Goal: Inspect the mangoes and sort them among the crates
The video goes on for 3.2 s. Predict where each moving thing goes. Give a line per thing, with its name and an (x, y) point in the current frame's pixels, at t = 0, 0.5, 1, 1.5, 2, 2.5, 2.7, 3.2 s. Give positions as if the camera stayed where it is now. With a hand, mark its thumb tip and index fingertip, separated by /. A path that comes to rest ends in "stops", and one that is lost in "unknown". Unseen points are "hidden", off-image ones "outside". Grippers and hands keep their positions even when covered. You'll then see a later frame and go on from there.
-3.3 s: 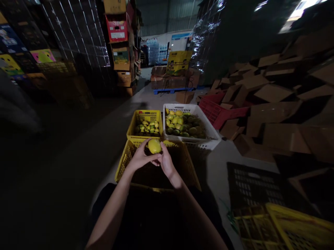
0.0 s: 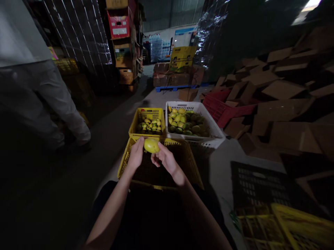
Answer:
yellow mango: (151, 145) (152, 144) (154, 142) (156, 140) (157, 140) (157, 141) (157, 142) (153, 143)
right hand: (157, 141)/(150, 152) (160, 141)/(151, 157) (159, 143)/(156, 145) (158, 143)/(157, 142) (159, 142)/(158, 143) (158, 141)/(157, 142) (157, 140)/(155, 142) (147, 148)/(152, 137)

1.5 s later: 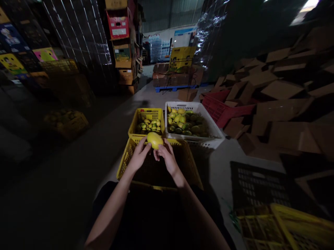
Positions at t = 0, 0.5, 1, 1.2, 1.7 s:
right hand: (157, 143)/(156, 143) (158, 142)/(157, 144) (157, 142)/(156, 143) (156, 141)/(154, 142) (146, 148)/(152, 137)

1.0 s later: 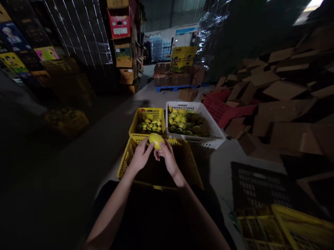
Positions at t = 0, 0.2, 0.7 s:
left hand: (154, 143)/(154, 138) (154, 143)/(155, 138) (148, 137)/(152, 141)
right hand: (158, 141)/(157, 142) (157, 140)/(155, 142) (147, 148)/(152, 137)

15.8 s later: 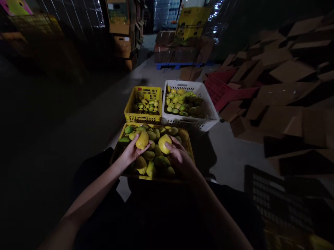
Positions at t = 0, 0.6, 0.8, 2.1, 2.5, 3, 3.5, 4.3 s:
golden yellow mango: (142, 140) (148, 144) (148, 141) (151, 141) (149, 147) (151, 144) (149, 140) (136, 139)
yellow mango: (165, 144) (162, 144) (162, 148) (165, 143) (162, 149) (165, 143) (165, 142) (155, 158)
left hand: (141, 135)/(145, 136) (155, 151)/(149, 134) (154, 149)/(149, 131) (153, 149)/(148, 133) (145, 136)/(151, 146) (155, 153)/(146, 136) (144, 138)/(144, 133) (130, 130)/(139, 130)
right hand: (164, 143)/(162, 138) (157, 151)/(164, 138) (158, 150)/(161, 141) (160, 148)/(168, 138) (162, 140)/(159, 147) (158, 149)/(167, 138) (170, 142)/(169, 137) (151, 167)/(153, 155)

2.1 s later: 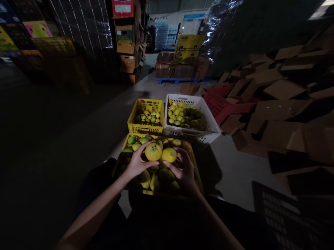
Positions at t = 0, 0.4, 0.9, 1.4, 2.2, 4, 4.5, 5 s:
golden yellow mango: (153, 152) (151, 158) (153, 155) (151, 152) (138, 149) (176, 117) stops
yellow mango: (169, 155) (166, 162) (169, 155) (168, 154) (159, 171) (169, 176) hidden hidden
left hand: (158, 161)/(153, 144) (149, 148)/(155, 158) (160, 165)/(151, 148) (149, 149)/(148, 144) (134, 140)/(143, 141) (169, 131)/(171, 135) (131, 171)/(132, 166) (136, 178)/(136, 165)
right hand: (165, 160)/(172, 150) (166, 152)/(163, 160) (163, 161)/(172, 151) (174, 154)/(173, 149) (155, 180)/(157, 167) (152, 183)/(150, 183) (160, 173)/(158, 173) (145, 170)/(143, 172)

